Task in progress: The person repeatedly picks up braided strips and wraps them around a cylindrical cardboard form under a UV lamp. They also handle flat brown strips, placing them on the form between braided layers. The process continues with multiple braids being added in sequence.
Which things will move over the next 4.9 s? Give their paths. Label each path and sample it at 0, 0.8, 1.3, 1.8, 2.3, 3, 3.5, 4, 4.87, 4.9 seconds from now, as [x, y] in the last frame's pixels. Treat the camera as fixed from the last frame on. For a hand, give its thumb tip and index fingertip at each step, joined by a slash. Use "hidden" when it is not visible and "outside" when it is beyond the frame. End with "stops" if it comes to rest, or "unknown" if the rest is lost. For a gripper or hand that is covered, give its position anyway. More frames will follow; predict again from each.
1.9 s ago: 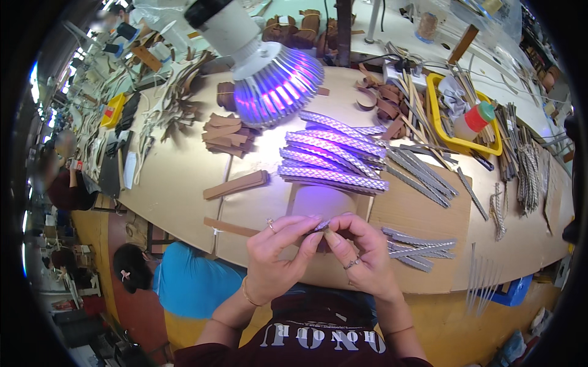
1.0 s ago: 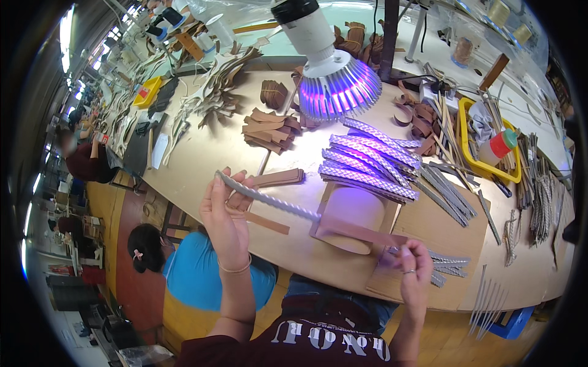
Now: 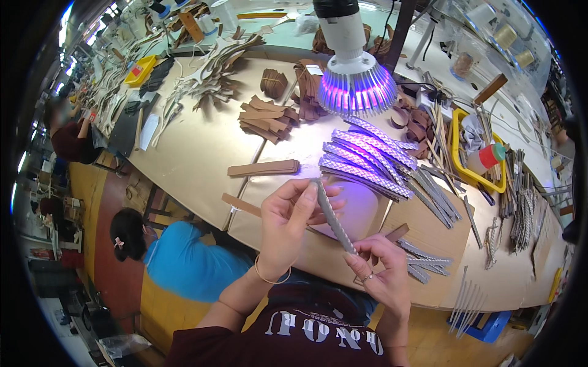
silver braided strip: [334, 220] [457, 261] [421, 250] [402, 224] [387, 225] [365, 212] [355, 213] [359, 215] [365, 226] [364, 226]
flat brown strip: [393, 236] [385, 242] [400, 237] [350, 209] [338, 191] [340, 204] hidden hidden hidden hidden
left hand: [310, 189]/[324, 179] [351, 268]/[353, 256] [369, 247]/[394, 241] [324, 216]/[341, 202] [327, 222]/[334, 197] [337, 242]/[329, 211] [351, 259]/[339, 217] [350, 254]/[339, 213] [347, 262]/[337, 209] [346, 262]/[336, 209]
right hand: [348, 260]/[352, 247] [460, 272]/[462, 256] [406, 249]/[411, 244] [378, 228]/[391, 228] [373, 228]/[389, 221] [366, 212]/[371, 209] [357, 210]/[367, 206] [359, 209]/[371, 207] [368, 227]/[381, 232] [367, 227]/[381, 233]

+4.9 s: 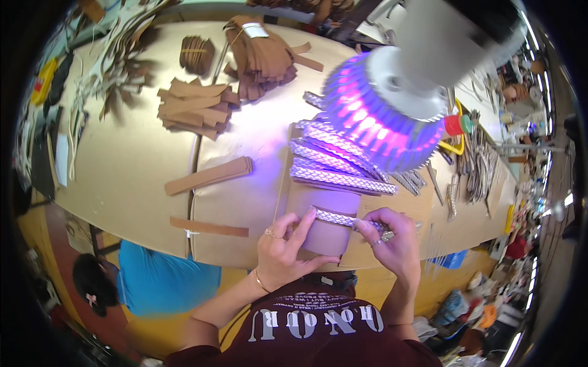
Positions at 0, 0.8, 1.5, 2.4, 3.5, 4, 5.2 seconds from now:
silver braided strip: [347, 220] [320, 215] [335, 218] [336, 215] [321, 215] [316, 216] [338, 221]
flat brown strip: hidden hidden hidden [334, 209] [320, 209] [316, 211] [339, 216]
left hand: [335, 258]/[314, 210] [325, 267]/[299, 219] [329, 264]/[313, 219] [329, 258]/[314, 217] [324, 258]/[306, 219] [322, 258]/[306, 220] [318, 249]/[307, 225]
right hand: [353, 223]/[364, 223] [324, 218]/[338, 222] [339, 219]/[348, 218] [360, 215]/[362, 217] [337, 207]/[335, 215] [339, 208]/[335, 220] [378, 219]/[383, 212]

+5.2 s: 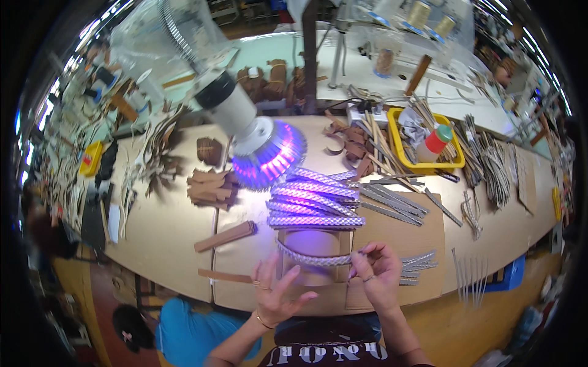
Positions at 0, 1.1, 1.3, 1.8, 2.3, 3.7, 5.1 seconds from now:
flat brown strip: [226, 276] [220, 275] [228, 276] [254, 271] [303, 299] [310, 253] [310, 253]
silver braided strip: hidden hidden hidden hidden hidden [338, 315] [345, 163]
left hand: [314, 293]/[295, 268] [264, 285]/[255, 275] [263, 285]/[257, 280] [273, 295]/[267, 292] [301, 329]/[276, 290] [346, 317]/[354, 312] [282, 190]/[278, 170]
right hand: [356, 254]/[362, 247] [385, 231]/[390, 233] [387, 240]/[391, 242] [322, 298]/[325, 283] [314, 304]/[307, 301] [388, 294]/[389, 291] [328, 178]/[333, 158]

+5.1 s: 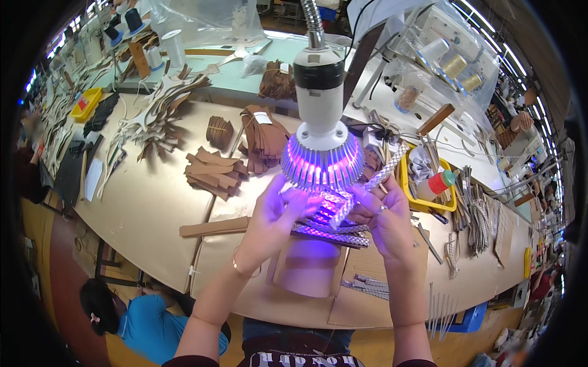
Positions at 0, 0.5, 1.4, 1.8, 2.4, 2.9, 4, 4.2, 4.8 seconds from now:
flat brown strip: [310, 262] [310, 262] [320, 270] hidden hidden hidden hidden hidden [318, 273]
silver braided strip: [372, 183] [356, 201] [312, 262] [312, 264] [316, 265] [329, 264] [318, 268] [318, 268] [325, 266]
left hand: [306, 195]/[303, 173] [304, 216]/[298, 191] [316, 303]/[308, 282] [311, 301]/[311, 284] [314, 305]/[313, 287] [318, 302]/[310, 276] [311, 293]/[310, 272] stops
right hand: [355, 194]/[360, 176] [412, 196]/[435, 178] [316, 260]/[320, 254] [314, 262]/[316, 251] [318, 262]/[322, 249] [316, 262]/[321, 247] [307, 268]/[315, 263] [308, 269]/[317, 265] [335, 261]/[347, 262]

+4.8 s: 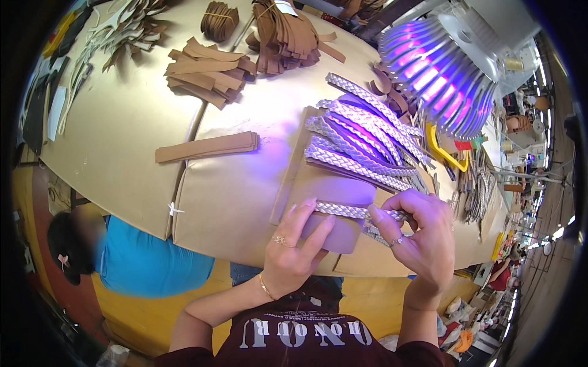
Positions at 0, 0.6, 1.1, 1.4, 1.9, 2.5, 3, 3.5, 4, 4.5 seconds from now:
flat brown strip: [336, 215] [332, 206] [325, 203] [337, 208] [334, 210] [319, 211] [313, 212] [322, 209] [390, 147] hidden
silver braided strip: [354, 212] [339, 213] [332, 210] [337, 213] [333, 215] [318, 217] [312, 218] [321, 213] [394, 143] hidden
left hand: [324, 241]/[331, 218] [315, 239]/[318, 219] [311, 252]/[314, 218] [327, 268]/[330, 219] [331, 269]/[330, 214] [331, 265]/[336, 218] [331, 254]/[334, 217] [330, 256]/[327, 215] [330, 267]/[322, 250] [338, 259]/[348, 249]
right hand: [374, 212]/[386, 213] [360, 212]/[369, 214] [346, 213]/[351, 212] [353, 220]/[359, 217] [360, 224]/[359, 225] [346, 222]/[343, 225] [337, 217]/[341, 224] [349, 227]/[348, 220] [406, 171]/[410, 164] [390, 239]/[400, 228]

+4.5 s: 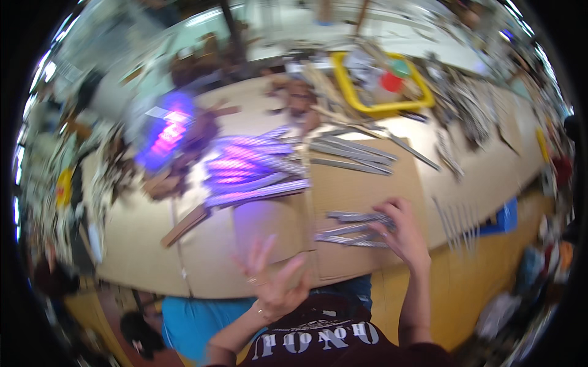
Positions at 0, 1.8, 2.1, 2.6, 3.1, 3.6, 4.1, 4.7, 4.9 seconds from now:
stack of flat brown strips: [185, 226] [249, 258] [254, 260] [255, 260] [192, 264] [186, 257] stops
flat brown strip: hidden hidden hidden hidden [329, 312] [284, 258] [284, 255] [269, 259] [221, 278]
left hand: [304, 269]/[298, 258] [224, 269]/[255, 251] [238, 271]/[252, 253] [240, 269]/[257, 248] [168, 245]/[188, 241] [267, 266]/[264, 261] [274, 255]/[266, 253] [192, 288]/[189, 279] [170, 275]/[171, 272]
right hand: [375, 225]/[381, 209] [250, 279]/[239, 266] [252, 274]/[244, 260] [260, 274]/[256, 265] [340, 288]/[347, 255] [281, 273]/[270, 205] [293, 261]/[283, 236] [413, 190]/[400, 187] [436, 188]/[425, 188]

